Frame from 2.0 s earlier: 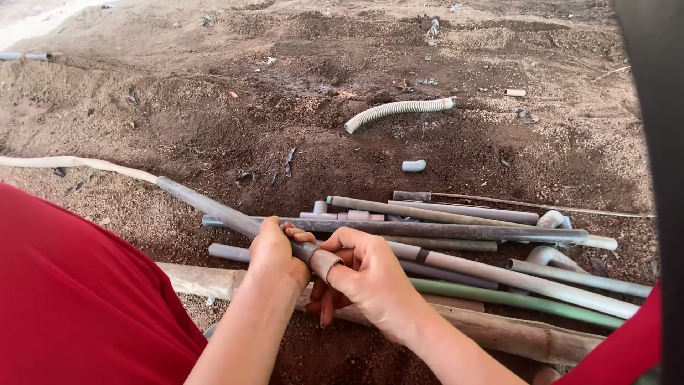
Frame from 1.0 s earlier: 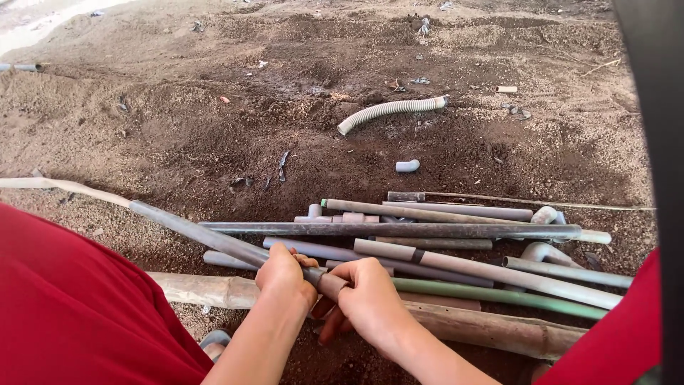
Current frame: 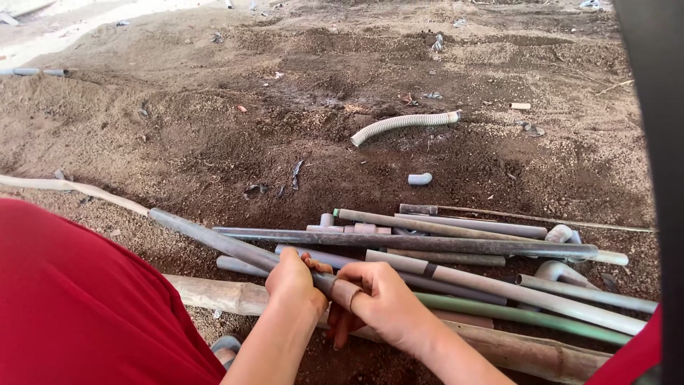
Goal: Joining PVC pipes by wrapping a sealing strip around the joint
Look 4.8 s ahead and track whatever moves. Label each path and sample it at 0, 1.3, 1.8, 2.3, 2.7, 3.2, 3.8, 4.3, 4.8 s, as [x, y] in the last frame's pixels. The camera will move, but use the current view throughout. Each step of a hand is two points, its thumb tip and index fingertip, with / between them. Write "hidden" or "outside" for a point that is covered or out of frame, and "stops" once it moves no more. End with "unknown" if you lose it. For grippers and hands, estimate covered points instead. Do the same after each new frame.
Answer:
left hand: [287, 253]/[300, 255] [290, 242]/[295, 245] [293, 243]/[295, 247] [292, 248]/[297, 249] [296, 239]/[297, 243] [311, 245]/[314, 247] [312, 252]/[314, 252] [313, 254]/[315, 254] [317, 256]/[315, 257]
right hand: [332, 288]/[333, 308] [333, 273]/[344, 311] [338, 277]/[353, 314] [335, 278]/[350, 317] [338, 270]/[346, 310] [340, 271]/[365, 315] [338, 275]/[357, 319] [334, 274]/[362, 317] [340, 287]/[329, 286]

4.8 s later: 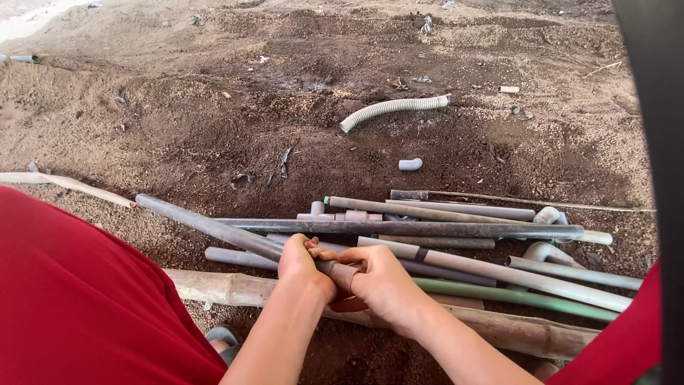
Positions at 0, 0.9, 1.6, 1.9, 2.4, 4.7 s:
gray PVC pipe with brown end sleeve: [247, 240] [236, 246] [241, 246] [257, 255] [275, 234] [278, 210]
left hand: [306, 241]/[304, 242] [305, 244]/[306, 242] [305, 238]/[307, 238] [309, 240]/[310, 241] [342, 239]/[347, 244] [99, 170]/[92, 187]
right hand: [331, 271]/[320, 270] [330, 267]/[323, 269] [341, 261]/[330, 258] [359, 258]/[341, 260] [389, 271]/[383, 263] [391, 294]/[381, 258]

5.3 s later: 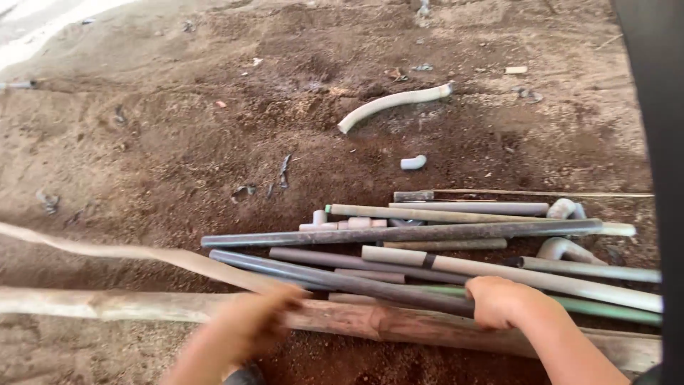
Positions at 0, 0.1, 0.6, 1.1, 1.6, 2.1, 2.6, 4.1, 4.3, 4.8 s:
gray PVC pipe with brown end sleeve: [369, 288] [360, 291] [400, 298] stops
flat tan flexible hose: [144, 252] [168, 278] [214, 269] [197, 267] [205, 259] [198, 242] [207, 247] [208, 275] [212, 280] [229, 272]
left hand: [298, 287]/[304, 314] [337, 319]/[333, 345] [335, 294]/[338, 307] [397, 323]/[402, 322] [351, 263]/[365, 284] [316, 217]/[332, 222] [313, 231]/[322, 226] [366, 250]/[362, 238] [369, 252]/[365, 244] [372, 253]/[372, 242]
right hand: [494, 317]/[480, 312] [473, 326]/[476, 322] [409, 319]/[412, 316] [401, 310]/[421, 323] [392, 282]/[403, 286] [408, 249]/[397, 237] [419, 258]/[400, 258] [403, 264]/[406, 273] [406, 264]/[409, 282] [411, 265]/[410, 273]

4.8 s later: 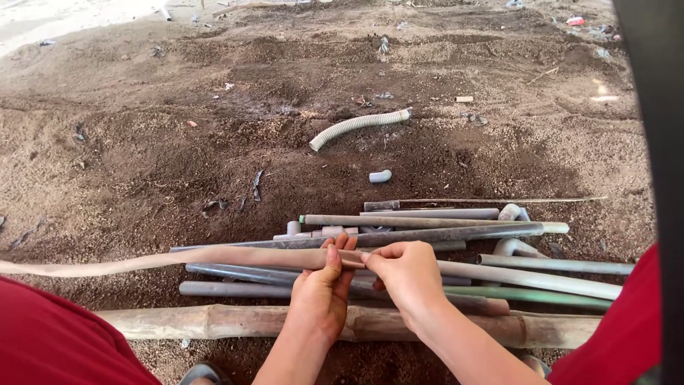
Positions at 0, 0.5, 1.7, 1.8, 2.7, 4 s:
flat tan flexible hose: [171, 258] [170, 275] [164, 267] [164, 267] [162, 264] [155, 257]
left hand: [330, 251]/[331, 243] [333, 267]/[336, 258] [330, 247]/[331, 247] [330, 252]/[338, 246] [325, 246]/[343, 261] [329, 228]/[335, 244]
right hand: [365, 258]/[365, 267] [369, 267]/[371, 276] [359, 238]/[354, 264] [366, 240]/[357, 264] [368, 259]/[360, 273] [355, 246]/[346, 254]

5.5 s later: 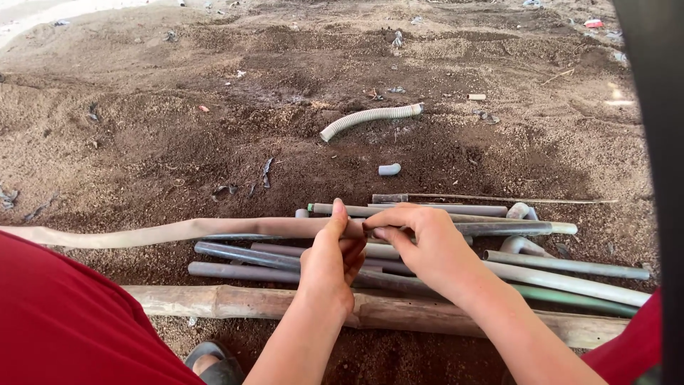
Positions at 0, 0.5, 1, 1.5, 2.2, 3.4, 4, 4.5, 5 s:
flat tan flexible hose: [180, 230] [180, 233] [183, 231] [184, 232] [173, 223] [167, 228] [164, 244] [167, 249] [170, 242]
left hand: [342, 204]/[352, 235] [346, 198]/[348, 232] [339, 195]/[342, 231] [339, 197]/[340, 230] [327, 196]/[340, 234] [322, 204]/[331, 234] [320, 204]/[324, 236] [319, 226]/[335, 238] [325, 226]/[338, 238]
right hand: [384, 230]/[365, 230] [370, 226]/[358, 221] [366, 229]/[364, 214] [368, 227]/[370, 234] [371, 234]/[359, 233] [365, 237]/[350, 225] [358, 227]/[347, 217] [361, 239]/[348, 233] [363, 247]/[351, 238]

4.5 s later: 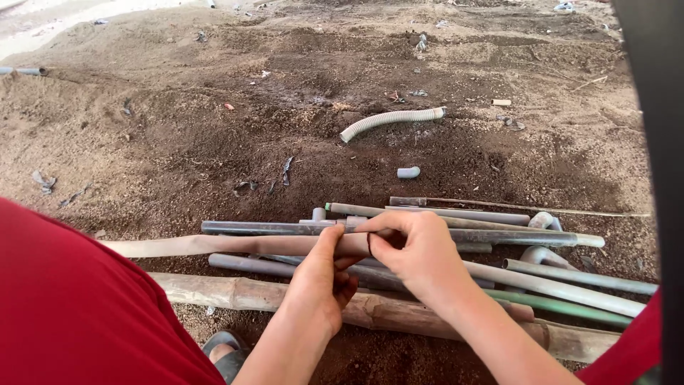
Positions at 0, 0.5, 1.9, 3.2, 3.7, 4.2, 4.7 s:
flat tan flexible hose: [184, 245] [187, 238] [207, 249] [218, 251] [236, 229] stops
whitish PVC pipe with black band: [504, 277] [504, 277] [504, 277] [498, 279] [538, 268] [573, 254] [557, 266]
left hand: [331, 227]/[348, 240] [337, 228]/[350, 241] [348, 252]/[368, 256] [368, 265]/[365, 268] [374, 219]/[363, 229] [367, 215]/[363, 222] [363, 215]/[363, 220]
right hand: [373, 243]/[360, 235] [375, 250]/[363, 240] [397, 269]/[392, 291] [440, 292]/[437, 278] [473, 286]/[469, 270] [454, 265]/[486, 272] [441, 269]/[464, 264]

